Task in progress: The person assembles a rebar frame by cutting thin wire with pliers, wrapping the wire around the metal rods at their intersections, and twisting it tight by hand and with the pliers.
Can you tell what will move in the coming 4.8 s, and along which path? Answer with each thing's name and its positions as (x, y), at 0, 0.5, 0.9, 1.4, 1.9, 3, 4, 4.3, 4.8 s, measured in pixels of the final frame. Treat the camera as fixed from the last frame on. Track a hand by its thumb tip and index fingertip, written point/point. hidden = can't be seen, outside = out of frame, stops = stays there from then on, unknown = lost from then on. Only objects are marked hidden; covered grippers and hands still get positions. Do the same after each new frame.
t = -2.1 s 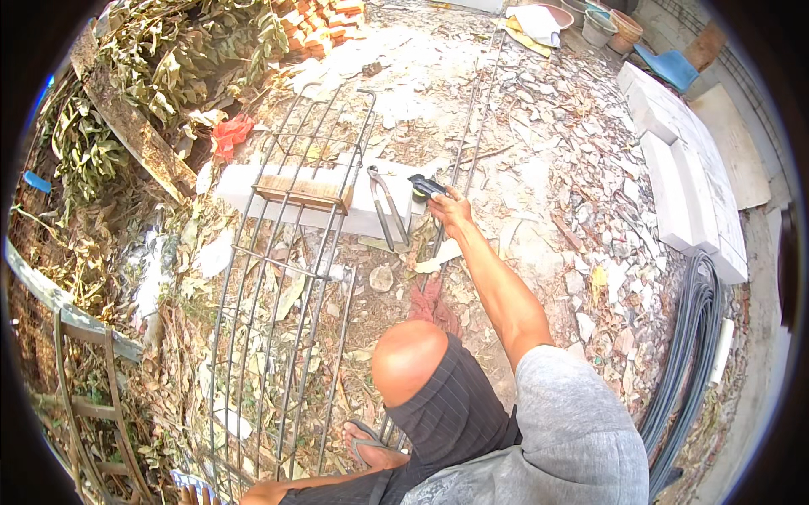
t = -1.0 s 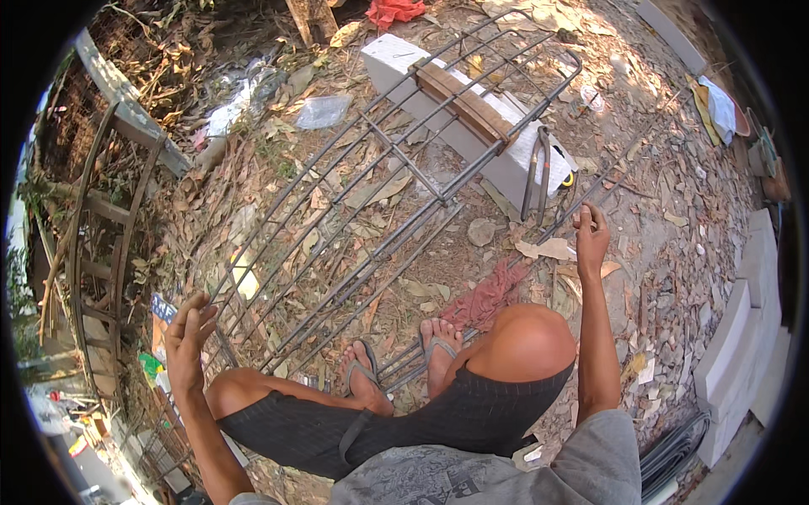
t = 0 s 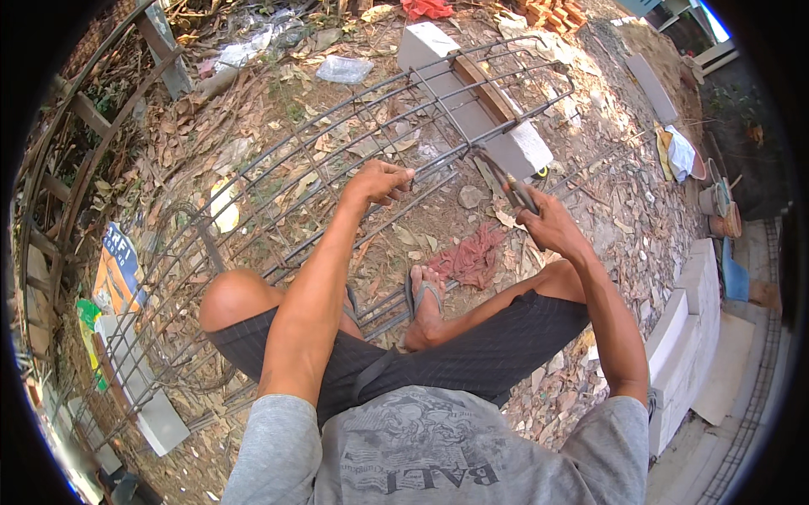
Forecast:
long-handled metal pliers: (504, 181) (443, 224) (442, 215) (452, 218) (458, 188) (454, 214) (445, 210) (442, 221) (438, 222)
left hand: (414, 174)/(405, 186) (410, 177)/(409, 185) (407, 178)/(406, 184) (412, 168)/(408, 182) (417, 164)/(409, 185) (420, 160)/(413, 187) (411, 160)/(403, 184) stops
right hand: (521, 213)/(510, 189) (462, 261)/(443, 231) (460, 247)/(449, 216) (456, 232)/(450, 224) (474, 205)/(472, 189) (470, 237)/(473, 224) (460, 237)/(465, 224) (450, 239)/(441, 228) (446, 240)/(444, 226)

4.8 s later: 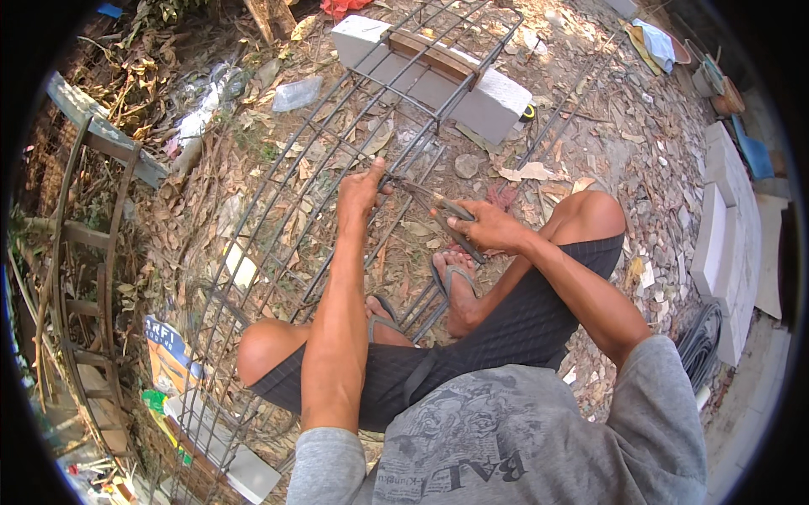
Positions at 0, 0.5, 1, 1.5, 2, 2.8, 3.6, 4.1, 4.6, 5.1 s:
long-handled metal pliers: (435, 207) (433, 210) (436, 194) (439, 195) (439, 196) (440, 185) (461, 192) (450, 167) stops
left hand: (381, 157)/(386, 186) (381, 157)/(386, 187) (382, 157)/(385, 186) (384, 157)/(387, 184) (386, 155)/(390, 184) (395, 154)/(398, 183) (400, 148)/(404, 177) stops
right hand: (451, 221)/(446, 206) (445, 238)/(439, 230) (463, 215)/(472, 187) (450, 215)/(448, 206) (469, 221)/(452, 190) (470, 199)/(454, 175) (467, 194)/(465, 180) (487, 189)/(461, 156) (477, 183)/(465, 157) (486, 168)/(467, 135)

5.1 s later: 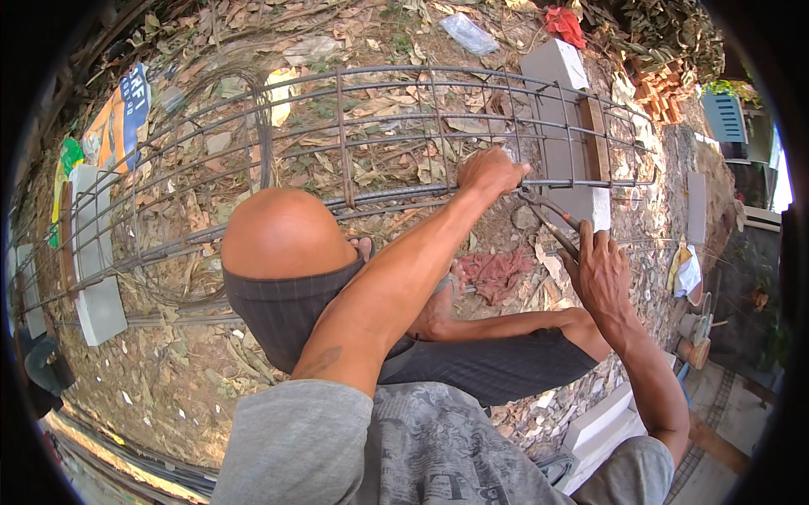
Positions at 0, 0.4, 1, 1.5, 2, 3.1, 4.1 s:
long-handled metal pliers: (554, 220) (540, 233) (533, 233) (520, 238) (525, 233) (498, 240) (422, 220)
left hand: (529, 171)/(505, 183) (524, 168)/(500, 179) (526, 170)/(501, 188) (522, 166)/(500, 182) (518, 166)/(496, 183) (515, 161)/(490, 169) unknown
right hand: (576, 253)/(591, 224) (546, 255)/(547, 240) (528, 275)/(552, 246) (518, 258)/(505, 262) (519, 267)/(530, 254) (501, 252)/(472, 252) (415, 240)/(442, 227)

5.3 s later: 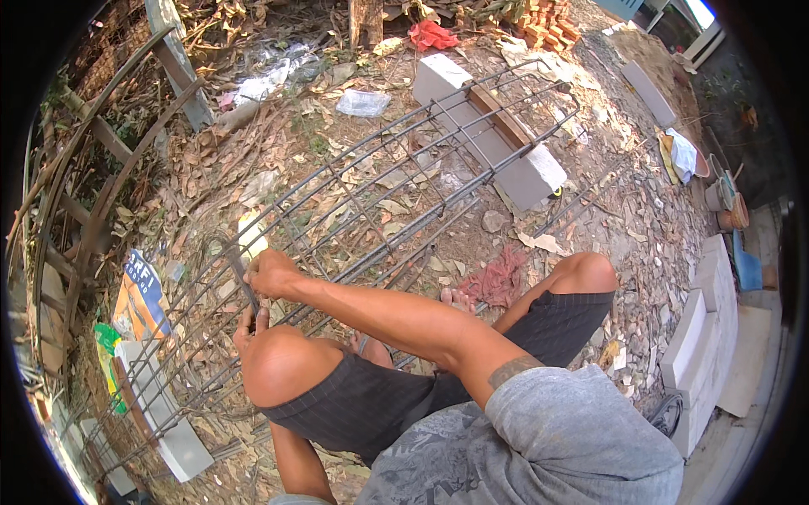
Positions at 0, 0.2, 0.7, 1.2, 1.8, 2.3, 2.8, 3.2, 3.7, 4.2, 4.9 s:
strand of thin tie wire: hidden hidden (237, 287) (239, 295) (369, 67) (413, 98) (469, 144) (389, 192) (372, 222) (408, 193) (445, 206)
left hand: (267, 311)/(263, 306) (264, 315)/(268, 311) (250, 331)/(246, 319) (271, 343)/(249, 327) (238, 326)/(240, 322) (216, 267)/(212, 260) (409, 162)/(423, 177) (252, 170)/(278, 167) (311, 183)/(336, 171) (358, 177)/(388, 189) (439, 218)/(447, 228)
right hand: (243, 278)/(259, 288) (241, 282)/(250, 290) (232, 280)/(239, 292) (244, 280)/(249, 288) (389, 16)/(395, 29) unknown

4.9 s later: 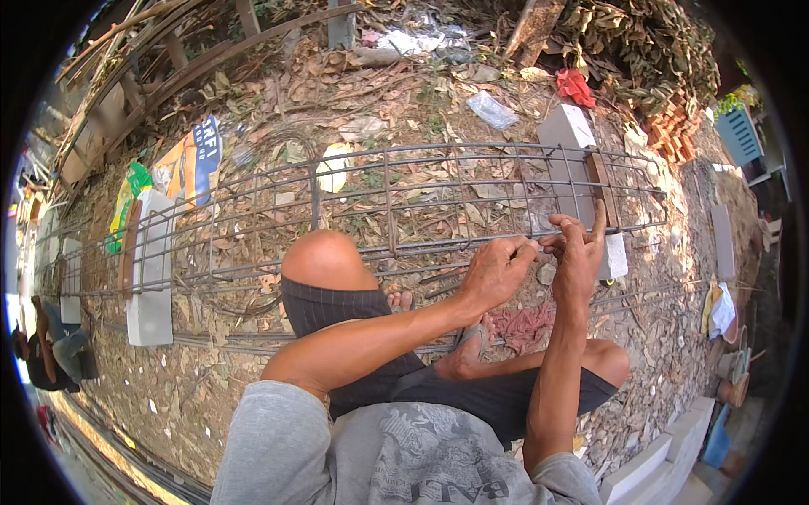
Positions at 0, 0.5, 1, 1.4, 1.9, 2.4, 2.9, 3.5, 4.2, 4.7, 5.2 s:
strand of thin tie wire: (541, 240) (526, 249) (508, 231) (492, 232) (506, 230) (502, 232) (474, 219) (419, 186) (401, 204) (400, 188) (459, 167)
left hand: (533, 247)/(530, 259) (518, 246)/(522, 254) (505, 238)/(510, 234) (488, 231)/(486, 218) (501, 221)/(503, 211) (498, 212)/(497, 204) (470, 171)/(471, 170) (350, 65)/(353, 64) (344, 42)/(347, 43) (353, 39)/(357, 40) (426, 71)/(438, 73)
right hand: (569, 219)/(597, 205) (569, 229)/(575, 213) (522, 235)/(519, 223) (502, 233)/(489, 224) (511, 241)/(500, 238) (508, 247)/(503, 243) (492, 263)/(467, 265) (463, 287)/(457, 284) (506, 324)/(486, 334) (492, 314)/(486, 319) (515, 253)/(517, 233)

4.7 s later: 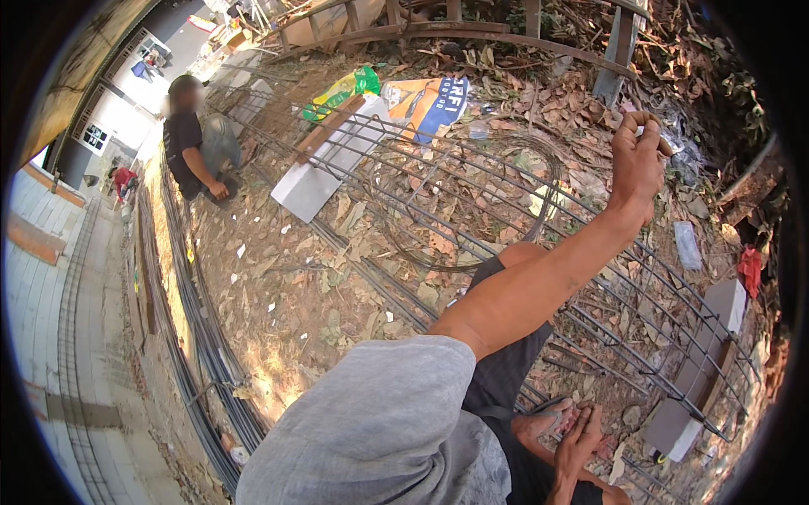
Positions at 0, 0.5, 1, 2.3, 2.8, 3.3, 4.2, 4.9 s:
strand of thin tie wire: (616, 263) (661, 280) (645, 305) (636, 338) (622, 340) (619, 327) (614, 334) (606, 334)
left hand: (652, 122)/(653, 125) (688, 191)/(693, 198) (686, 198)/(687, 203) (610, 329)/(606, 325) (604, 342)/(609, 324) (610, 339)/(611, 330) stops
right hand: (590, 408)/(580, 409) (645, 375)/(654, 361) (648, 346)/(632, 330) (664, 368)/(668, 354) (643, 364)/(640, 354) (631, 332)/(633, 328) (618, 340)/(616, 338) (609, 340)/(598, 340)

